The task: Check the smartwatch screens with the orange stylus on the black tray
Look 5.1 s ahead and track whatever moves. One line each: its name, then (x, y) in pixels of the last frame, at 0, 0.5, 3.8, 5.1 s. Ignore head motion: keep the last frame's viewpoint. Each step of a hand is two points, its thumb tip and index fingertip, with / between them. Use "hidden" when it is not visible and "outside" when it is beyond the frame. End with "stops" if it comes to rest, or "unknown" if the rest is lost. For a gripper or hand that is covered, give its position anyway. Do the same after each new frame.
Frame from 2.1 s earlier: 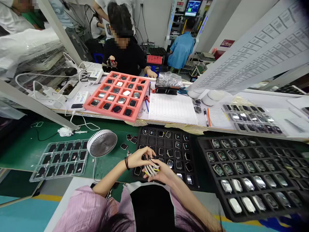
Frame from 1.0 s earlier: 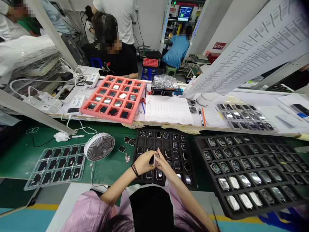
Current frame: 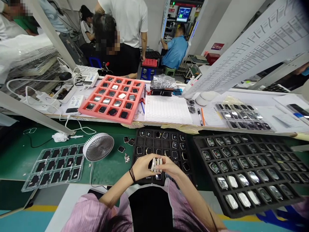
stack of smartwatch screens: (156, 165) (159, 159) (159, 158) (161, 143)
left hand: (160, 174)/(161, 159) (145, 151)/(149, 150) (139, 145)/(145, 140) (162, 147)/(162, 140)
right hand: (154, 167)/(153, 161) (158, 157)/(156, 154) (156, 156)/(157, 154) (163, 138)/(160, 138)

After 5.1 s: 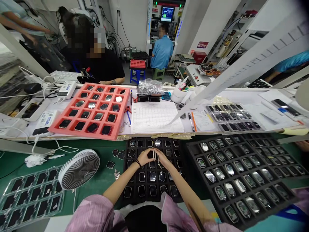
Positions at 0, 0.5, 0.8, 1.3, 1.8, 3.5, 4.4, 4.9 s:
left hand: (154, 160)/(155, 150) (148, 156)/(149, 148) (144, 160)/(146, 153) (129, 169)/(133, 162) (139, 169)/(143, 162) unknown
right hand: (155, 149)/(152, 149) (156, 148)/(155, 146) (157, 149)/(157, 148) (156, 152)/(155, 148) (159, 179)/(157, 170) (175, 182)/(176, 171) (145, 176)/(140, 173) (143, 177)/(138, 175)

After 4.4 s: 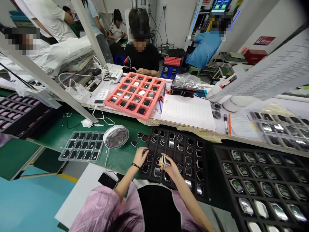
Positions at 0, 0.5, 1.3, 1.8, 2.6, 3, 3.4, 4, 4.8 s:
stack of smartwatch screens: (163, 162) (162, 160) (166, 156) (166, 157) (165, 158) (165, 157) (168, 156) (168, 156) (170, 155)
left hand: (148, 154)/(149, 149) (140, 148)/(140, 146) (157, 154)/(158, 156) (160, 154)/(160, 152) (140, 147)/(138, 145) (152, 149)/(153, 149) (164, 153)/(166, 153) (163, 154)/(164, 152) (163, 157)/(165, 149)
right hand: (165, 157)/(161, 154) (165, 155)/(160, 153) (170, 153)/(166, 148) (171, 154)/(167, 150) (169, 153)/(163, 149) (170, 152)/(164, 147) (171, 152)/(167, 147) (173, 152)/(169, 146) (175, 151)/(172, 144)

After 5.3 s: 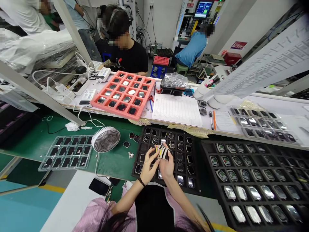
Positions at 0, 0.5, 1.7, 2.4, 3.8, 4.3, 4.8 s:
stack of smartwatch screens: (162, 153) (158, 155) (156, 165) (151, 176) (154, 170) (152, 180) (160, 165)
left hand: (157, 160)/(159, 151) (155, 164)/(156, 155) (152, 163)/(154, 164) (153, 178)/(150, 168) (150, 168)/(154, 165) (151, 176)/(150, 171) (157, 172)/(161, 156)
right hand: (168, 150)/(164, 142) (163, 151)/(159, 145) (156, 155)/(151, 158) (150, 166)/(145, 170) (154, 159)/(150, 164) (150, 169)/(146, 176) (156, 159)/(159, 151)

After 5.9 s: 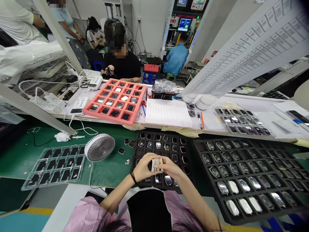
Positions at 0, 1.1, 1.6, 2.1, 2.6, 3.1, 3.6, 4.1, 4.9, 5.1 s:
stack of smartwatch screens: (157, 165) (158, 166) (162, 162) (162, 165) (162, 166) (163, 163) (163, 162) (156, 157) (153, 154) (154, 153)
left hand: (162, 173)/(161, 158) (162, 178)/(161, 160) (150, 160)/(148, 159) (147, 164)/(146, 163) (148, 165)/(146, 165) (148, 166)/(147, 165) (146, 162)/(146, 161) (144, 154)/(145, 150) (142, 152)/(144, 147) (146, 155)/(146, 146)
right hand: (154, 166)/(154, 161) (154, 168)/(154, 162) (158, 163)/(157, 157) (158, 166)/(157, 159) (157, 166)/(157, 159) (158, 166)/(158, 159) (159, 165)/(159, 157) (153, 157)/(153, 154) (150, 153)/(150, 151) (151, 153)/(150, 151)

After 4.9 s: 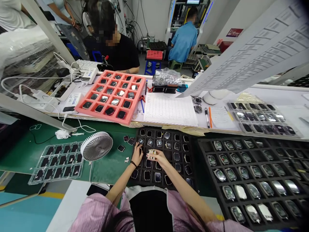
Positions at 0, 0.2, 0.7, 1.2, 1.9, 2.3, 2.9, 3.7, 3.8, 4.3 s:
stack of smartwatch screens: (152, 154) (153, 154) (159, 154) hidden hidden hidden hidden hidden hidden hidden
orange stylus: (211, 117) (211, 117) (211, 117) (211, 117) (211, 117) (211, 117) (211, 117) (207, 112) (208, 112) (206, 113)
left hand: (142, 151)/(143, 145) (145, 155)/(145, 145) (160, 158)/(162, 150) (154, 157)/(155, 148) (154, 154)/(155, 146) (129, 153)/(131, 148) (145, 162)/(148, 154) (133, 165)/(136, 160) (135, 164)/(137, 160) (136, 162)/(138, 158)
right hand: (148, 154)/(149, 151) (149, 154)/(149, 151) (162, 151)/(160, 150) (165, 153)/(167, 147) (168, 152)/(168, 147) (166, 151)/(164, 145) (194, 138)/(196, 130) (207, 121)/(205, 119) (208, 121)/(206, 118) (210, 119)/(208, 113)

